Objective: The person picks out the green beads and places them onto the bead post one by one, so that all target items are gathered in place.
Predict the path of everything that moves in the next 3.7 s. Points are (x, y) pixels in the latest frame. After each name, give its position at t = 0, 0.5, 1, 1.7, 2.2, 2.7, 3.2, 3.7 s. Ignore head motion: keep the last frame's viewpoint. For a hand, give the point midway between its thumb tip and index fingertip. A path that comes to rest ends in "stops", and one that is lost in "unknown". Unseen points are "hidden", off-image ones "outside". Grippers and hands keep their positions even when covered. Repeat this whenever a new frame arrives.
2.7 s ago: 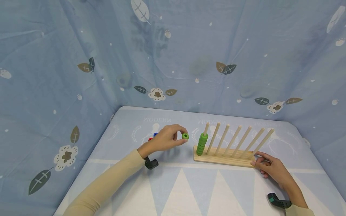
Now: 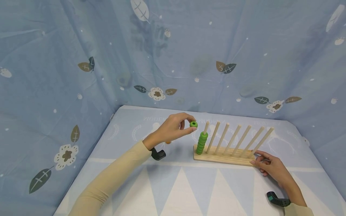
green bead: (194, 124) (196, 121) (198, 119) (204, 118) (208, 120) (207, 122) (205, 132) (205, 132)
left hand: (194, 126) (196, 123) (199, 120) (204, 120) (208, 122) (208, 124) (203, 125) unknown

